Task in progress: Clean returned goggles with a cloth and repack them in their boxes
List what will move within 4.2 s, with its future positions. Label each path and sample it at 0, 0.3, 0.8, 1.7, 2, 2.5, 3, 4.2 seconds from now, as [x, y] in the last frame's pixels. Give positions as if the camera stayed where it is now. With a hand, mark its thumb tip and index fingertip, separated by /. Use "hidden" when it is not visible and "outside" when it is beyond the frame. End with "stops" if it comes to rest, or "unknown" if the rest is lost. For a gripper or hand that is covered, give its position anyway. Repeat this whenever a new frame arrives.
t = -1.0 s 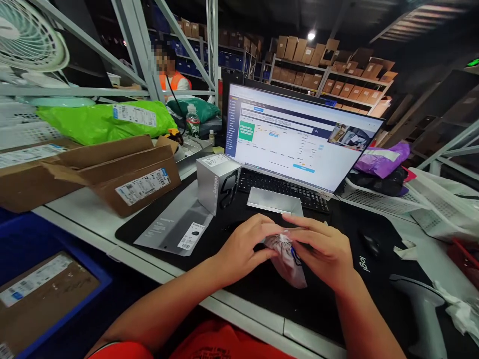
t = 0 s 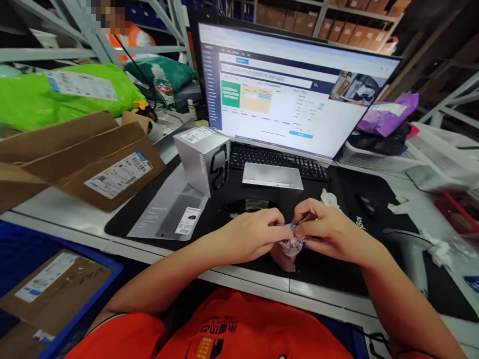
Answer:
grey drawstring pouch: [287, 250] [289, 251] [301, 241] [315, 272] [308, 264] [310, 259] [310, 260] [289, 249]
left hand: [277, 243]/[287, 241] [288, 263]/[288, 245] [291, 243]/[295, 236] [301, 267]/[302, 247] [292, 258]/[296, 243] [298, 278]/[299, 243] [279, 249]/[272, 250] [280, 206]/[276, 222]
right hand: [301, 236]/[295, 240] [300, 239]/[293, 240] [325, 243]/[312, 245] [351, 264]/[344, 287] [354, 272]/[342, 266] [333, 260]/[321, 255] [348, 254]/[342, 250] [341, 220]/[328, 221]

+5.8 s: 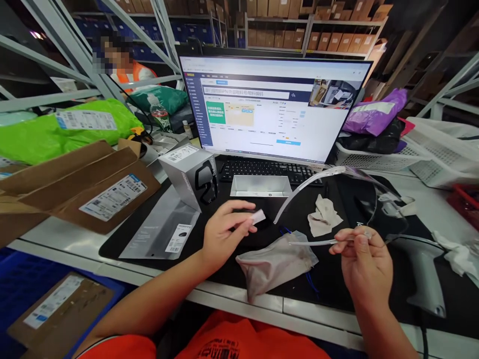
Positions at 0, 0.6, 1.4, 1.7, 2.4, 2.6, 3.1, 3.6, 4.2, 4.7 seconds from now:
clear-lens goggles: [364, 197] [345, 199] [335, 202] [335, 201] [303, 214] [301, 220] [295, 252] [296, 268] [323, 221] [362, 205]
white protective sleeve: [257, 217] [240, 259] [243, 250] [249, 255] [247, 251] [251, 252] [251, 248] [254, 267] [311, 227] [353, 212]
left hand: [250, 223]/[258, 225] [242, 266]/[244, 260] [227, 263]/[236, 256] [234, 267]/[245, 260] [246, 240]/[256, 250] [253, 244]/[259, 254] [245, 245]/[252, 245] [267, 263]/[268, 266] [273, 251]/[275, 242] [292, 234]/[295, 237]
right hand: [359, 235]/[354, 236] [344, 231]/[342, 233] [335, 240]/[335, 241] [334, 242]/[332, 243] [328, 250]/[321, 250] [327, 252]/[321, 252] [320, 256]/[313, 254] [310, 250]/[306, 249] [354, 228]/[349, 225] [398, 218]/[392, 216]

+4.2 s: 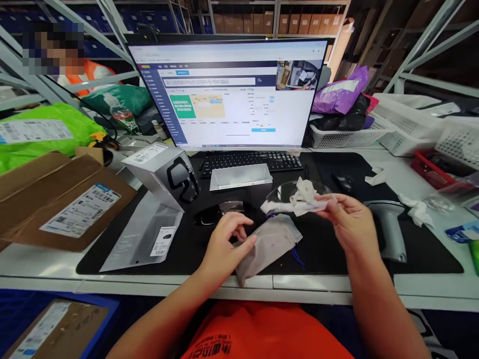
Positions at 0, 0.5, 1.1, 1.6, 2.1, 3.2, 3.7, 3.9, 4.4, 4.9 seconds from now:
grey drawstring pouch: [268, 245] [261, 247] [227, 184] [225, 200] [222, 197] [215, 199] [210, 198] [210, 197] [225, 196] [219, 199]
clear-lens goggles: [298, 199] [332, 179] [323, 184] [309, 188] [299, 219] [278, 228] [261, 240] [266, 221] [256, 233] [250, 226]
white protective sleeve: [288, 206] [325, 187] [320, 193] [304, 198] [294, 229] [270, 236] [261, 234] [260, 227] [253, 238] hidden
left hand: [254, 234]/[255, 226] [274, 217]/[277, 219] [212, 211]/[218, 209] [238, 228]/[230, 220] [237, 224]/[234, 221] [233, 213]/[237, 220] [232, 217]/[235, 224] [228, 215]/[231, 223] [235, 221]/[228, 231] [232, 233]/[236, 241]
right hand: [324, 200]/[321, 198] [360, 185]/[358, 185] [352, 191]/[349, 190] [333, 202]/[334, 202] [325, 244]/[326, 244] [293, 252]/[291, 250] [276, 260]/[272, 251] [275, 242]/[276, 232] [263, 258]/[259, 253] [261, 248]/[252, 244]

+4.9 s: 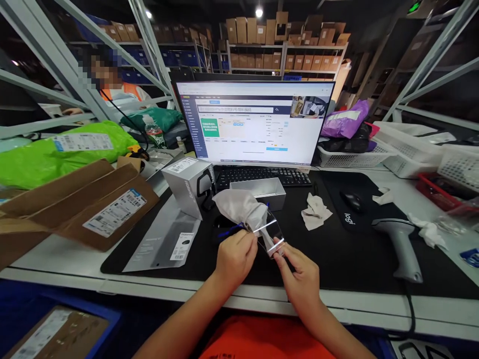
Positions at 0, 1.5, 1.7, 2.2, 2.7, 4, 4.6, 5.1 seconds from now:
grey drawstring pouch: [241, 207] [227, 226] [226, 226] [225, 222] [214, 220] [232, 182] [256, 192] [240, 205]
clear-lens goggles: [269, 233] [251, 250] [254, 248] [247, 240] hidden hidden hidden hidden
left hand: [254, 239]/[256, 247] [229, 263]/[235, 264] [237, 266]/[243, 264] [222, 247]/[228, 255] [215, 243]/[219, 254] [260, 204]/[266, 205] [259, 227]/[234, 201] [246, 233]/[249, 245]
right hand: [280, 255]/[273, 250] [275, 251]/[260, 246] [274, 254]/[261, 248] [262, 240]/[255, 238] [239, 235]/[230, 226] [260, 207]/[248, 205] [272, 200]/[266, 205] [260, 215]/[252, 217]

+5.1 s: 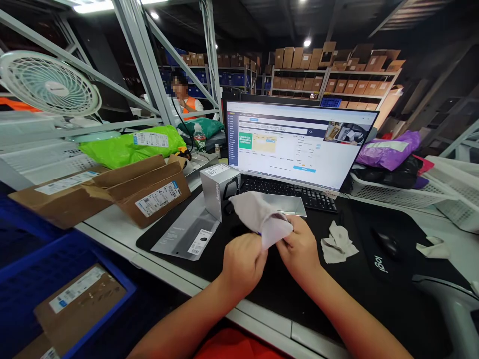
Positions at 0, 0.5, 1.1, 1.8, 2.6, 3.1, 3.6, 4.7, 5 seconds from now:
grey drawstring pouch: [261, 216] [258, 232] [256, 224] [270, 224] [250, 240] [244, 241] [261, 246] hidden hidden
black zippered goggles case: [266, 236] [266, 236] [266, 236] [266, 236] [266, 236] [266, 236] [266, 236] [260, 249] [251, 250]
left hand: [262, 245]/[263, 258] [273, 299]/[253, 303] [229, 263]/[217, 283] [261, 241]/[264, 244] [244, 262]/[250, 259] [249, 268]/[251, 266] [247, 267]/[250, 255] [260, 263]/[264, 225] [247, 283]/[239, 225]
right hand: [278, 230]/[271, 231] [288, 240]/[288, 247] [320, 202]/[313, 199] [269, 247]/[268, 217] [263, 255]/[249, 230] [254, 256]/[246, 235] [282, 241]/[286, 240] [265, 274]/[264, 224] [276, 272]/[270, 229]

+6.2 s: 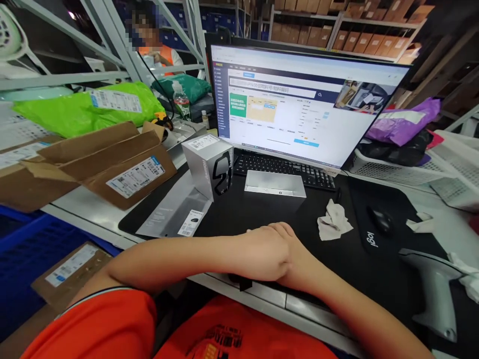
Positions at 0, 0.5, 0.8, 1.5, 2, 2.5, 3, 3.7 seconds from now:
black zippered goggles case: [247, 271] [268, 253] [267, 251] [346, 260] [347, 232] [417, 185] [321, 215] [266, 222]
silver box tray: [275, 184] [275, 184] [275, 184] [275, 184] [275, 184] [275, 186] [269, 227] [278, 221]
right hand: [264, 261]/[253, 241] [253, 250]/[249, 244] [268, 239]/[258, 240] [340, 195]/[324, 202] [332, 207]/[327, 178] [402, 183]/[452, 166] [342, 197]/[359, 185] [295, 214]/[307, 227]

